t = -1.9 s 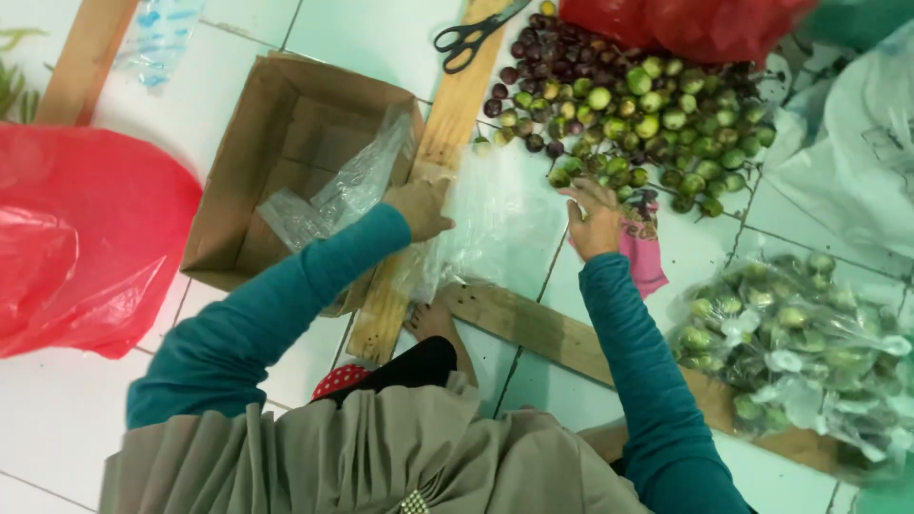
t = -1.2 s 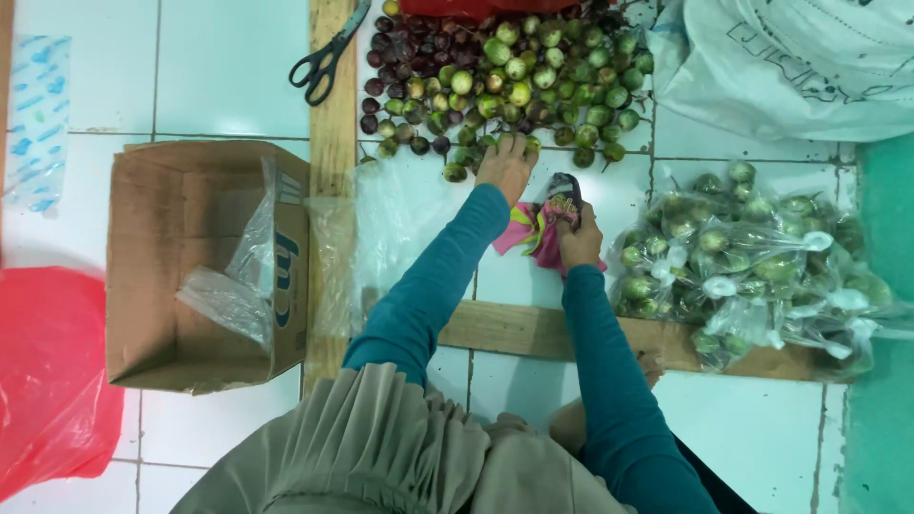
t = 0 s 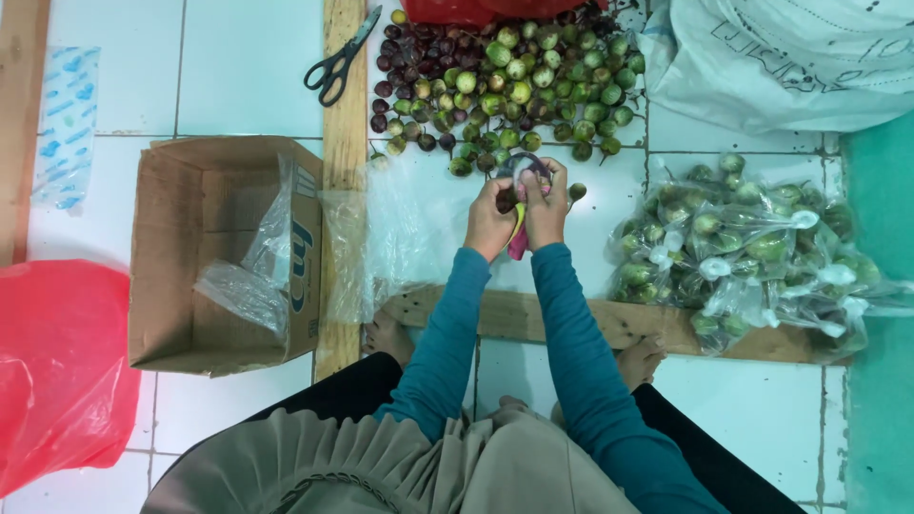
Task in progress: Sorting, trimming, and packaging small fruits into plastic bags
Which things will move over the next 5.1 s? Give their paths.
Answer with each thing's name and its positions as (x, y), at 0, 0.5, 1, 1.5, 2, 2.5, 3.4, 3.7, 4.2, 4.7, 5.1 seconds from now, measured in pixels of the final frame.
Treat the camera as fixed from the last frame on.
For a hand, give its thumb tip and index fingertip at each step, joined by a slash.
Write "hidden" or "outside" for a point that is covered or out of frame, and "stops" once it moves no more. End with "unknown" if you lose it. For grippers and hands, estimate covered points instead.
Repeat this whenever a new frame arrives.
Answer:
pink patterned cloth: (520, 207) (540, 238) (560, 252) (499, 237) (492, 229) (478, 228) (500, 221) (495, 223) (515, 211) (465, 224) (478, 224)
small round green fruit: (506, 200) (518, 208) (503, 214) (484, 193) (483, 201) (488, 197) (496, 192) (495, 199) (500, 199) (495, 195) (490, 192)
left hand: (519, 204)/(514, 183) (527, 216)/(513, 199) (514, 223)/(497, 207) (501, 205)/(481, 181) (495, 203)/(487, 175) (491, 195)/(486, 175) (488, 184)/(494, 183) (501, 199)/(497, 181) (511, 206)/(481, 165) (478, 211)/(434, 161) (490, 204)/(451, 158)
right hand: (528, 171)/(539, 161) (547, 185)/(559, 182) (572, 208)/(582, 206) (498, 179)/(505, 168) (483, 181)/(495, 164) (511, 171)/(513, 162) (529, 168)/(538, 153) (512, 170)/(511, 166) (521, 170)/(534, 158) (475, 189)/(469, 174) (485, 187)/(486, 172)

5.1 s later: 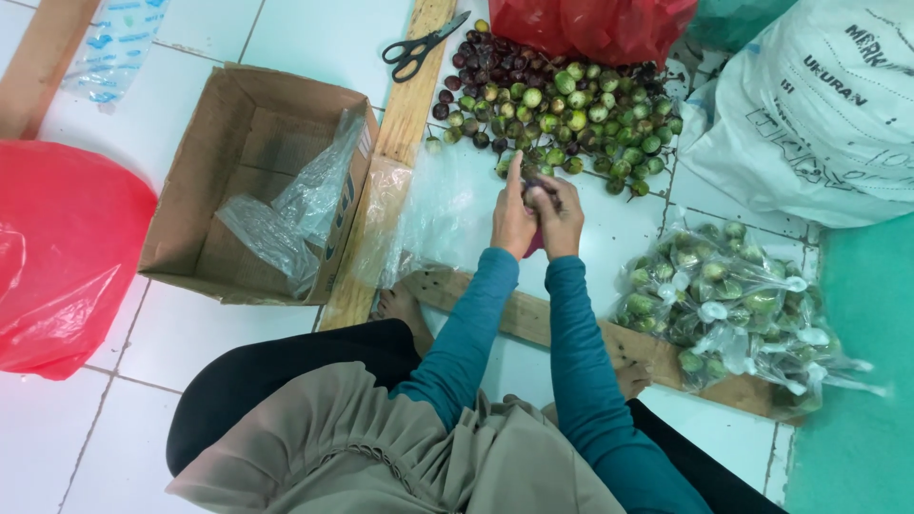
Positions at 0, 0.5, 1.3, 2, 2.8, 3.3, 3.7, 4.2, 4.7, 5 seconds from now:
pink patterned cloth: (534, 214) (545, 224) (516, 229) (528, 228) (526, 216) (535, 232) (524, 241) (530, 251) stops
small round green fruit: (537, 194) (532, 190) (531, 198) (530, 204) (529, 208) (528, 210) (515, 213) (525, 215) stops
left hand: (537, 204)/(517, 151) (539, 191)/(501, 170) (520, 194)/(521, 202) (525, 192)/(530, 207) (528, 192)/(529, 191) (538, 212)/(529, 171) (517, 224)/(492, 169) (525, 207)/(498, 178) (439, 198)/(433, 181) (441, 209)/(439, 201)
right hand: (536, 187)/(540, 174) (581, 186)/(569, 178) (526, 190)/(522, 181) (540, 181)/(538, 175) (530, 189)/(531, 177) (537, 196)/(541, 181) (515, 206)/(526, 199) (539, 203)/(542, 204) stops

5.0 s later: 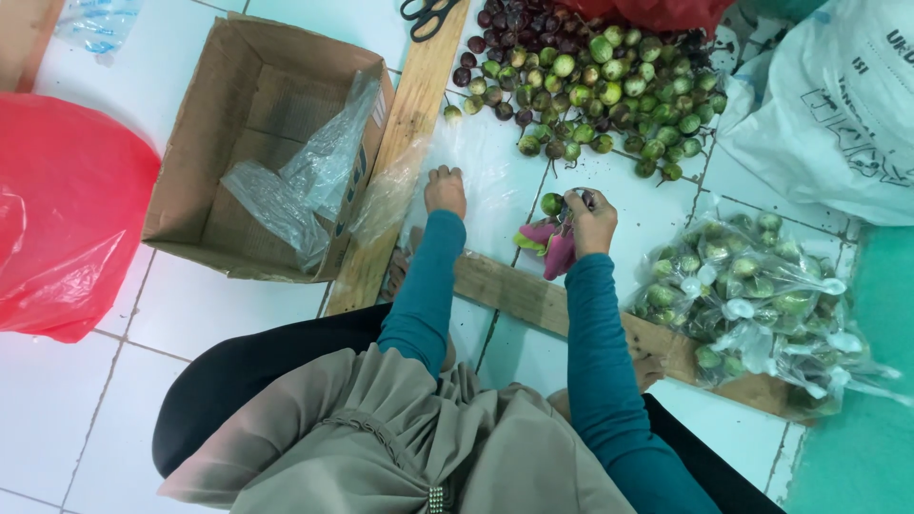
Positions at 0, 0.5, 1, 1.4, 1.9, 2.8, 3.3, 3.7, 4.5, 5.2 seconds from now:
pink patterned cloth: (553, 241) (556, 243) (566, 243) (570, 240) (560, 241) (594, 241) (589, 237) (585, 241) (573, 228) (561, 197)
small round green fruit: (551, 204) (553, 206) (554, 203) (560, 201) (542, 215) (587, 202) (581, 183) (574, 196) (494, 191) hidden
small clear plastic bag: (468, 171) (474, 172) (533, 156) (569, 188) (574, 198) (587, 190) (573, 188) (575, 191) (467, 179) (472, 129)
left hand: (456, 189)/(455, 181) (464, 186)/(450, 178) (504, 176)/(499, 180) (532, 201)/(534, 201) (560, 169)/(556, 164) (559, 173)/(553, 169) (552, 171)/(552, 167) (572, 181)/(570, 177) (457, 131)/(455, 122) (518, 156)/(530, 135)
right hand: (567, 193)/(570, 194) (568, 195)/(570, 198) (569, 189)/(572, 183) (574, 187)/(575, 183) (545, 199)/(549, 194) (603, 186)/(607, 186) (596, 180)/(600, 171) (581, 182)/(583, 175) (596, 166)/(602, 152) (573, 177)/(600, 168)

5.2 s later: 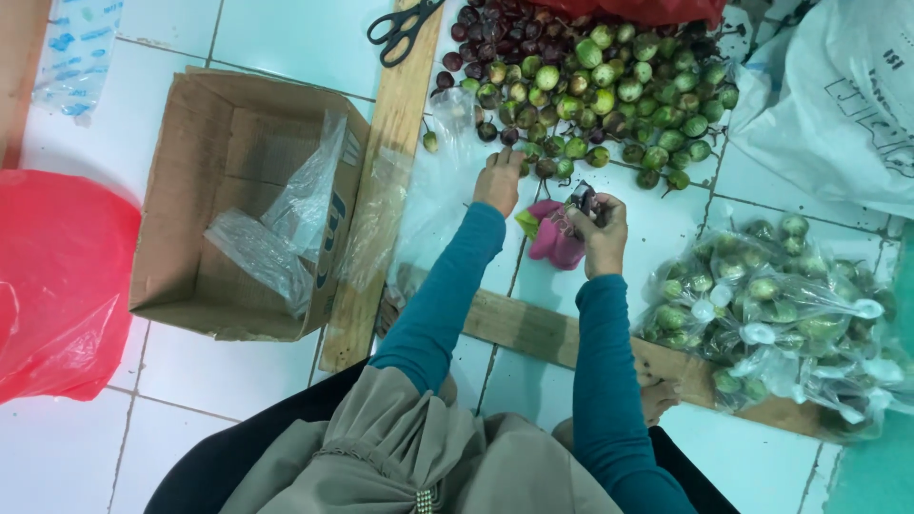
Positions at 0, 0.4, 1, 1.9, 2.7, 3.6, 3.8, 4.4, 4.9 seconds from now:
pink patterned cloth: (556, 231) (569, 235) (623, 256) (638, 260) (562, 258) (560, 245) (562, 257) (571, 261) (578, 321)
small round purple fruit: hidden hidden (537, 258) (546, 255) (565, 230) (549, 225) (548, 249) (536, 301) hidden
left hand: (511, 179)/(521, 155) (527, 177)/(525, 159) (522, 168)/(512, 160) (555, 252)/(554, 245) (568, 197)/(572, 205) (584, 220)/(559, 184) (571, 241)/(552, 203) (550, 284)/(515, 223) (572, 310)/(572, 255)
right hand: (566, 209)/(596, 196) (600, 204)/(606, 200) (691, 220)/(695, 218) (703, 227)/(705, 225) (602, 214)/(606, 205) (585, 196)/(604, 186) (586, 192)/(606, 189) (606, 209)/(628, 215) (593, 277)/(601, 277)

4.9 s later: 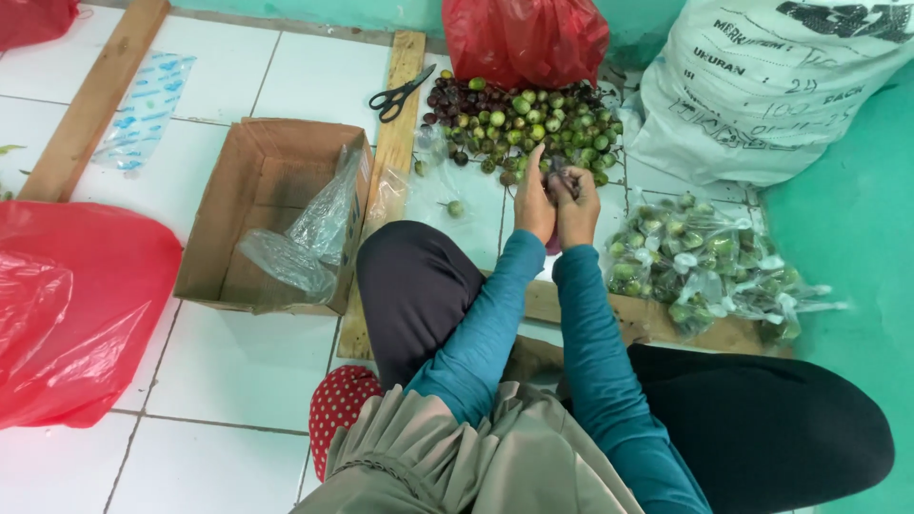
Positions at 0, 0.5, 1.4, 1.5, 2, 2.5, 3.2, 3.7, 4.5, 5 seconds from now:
pink patterned cloth: (554, 207) (529, 211) (519, 211) (519, 213) (504, 213) (516, 215) (531, 206) (526, 200) (536, 204) (528, 218)
small round purple fruit: hidden hidden (514, 180) (515, 177) (507, 175) (515, 179) (525, 184) (519, 169) (524, 166) (530, 170)
left hand: (549, 195)/(541, 144) (525, 202)/(524, 152) (517, 195)/(512, 152) (520, 193)/(516, 155) (515, 189)/(512, 170) (514, 185)/(512, 187) (533, 190)/(524, 157) (531, 184)/(511, 139) (530, 184)/(516, 137) (533, 192)/(522, 143)
right hand: (557, 176)/(562, 174) (528, 187)/(535, 186) (532, 173)/(535, 174) (540, 171)/(542, 173) (531, 164)/(533, 167) (540, 171)/(546, 175) (533, 181)/(540, 180) (527, 175)/(535, 173) (555, 168)/(564, 168) (536, 172)/(542, 174)

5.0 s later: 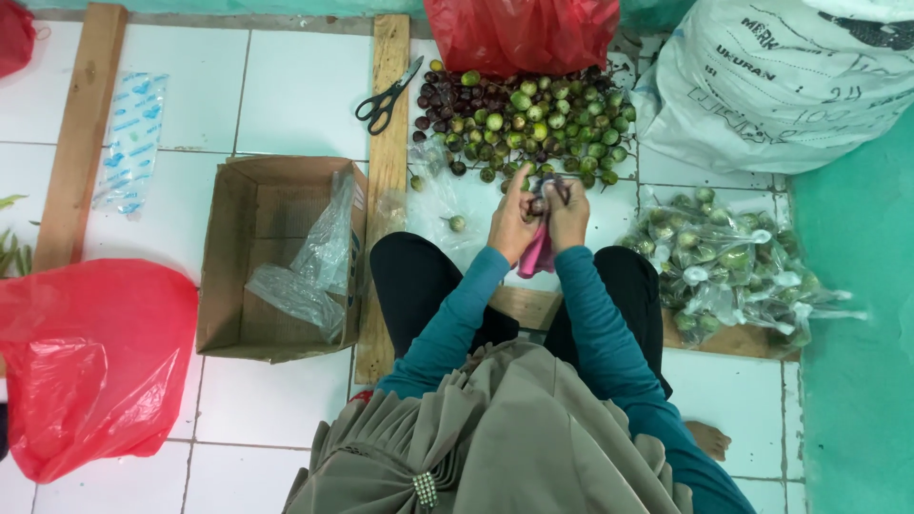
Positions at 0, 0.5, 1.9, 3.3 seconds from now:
pink patterned cloth: (538, 238) (538, 248) (553, 289) (522, 241)
small round purple fruit: (537, 206) (538, 212) hidden (508, 233)
left hand: (541, 217)/(527, 165) (543, 220)/(531, 171) (425, 164)/(424, 135) (500, 242)/(501, 243)
right hand: (545, 186)/(552, 186) (552, 190)/(557, 191) (565, 252)/(574, 236) (522, 224)/(522, 202)

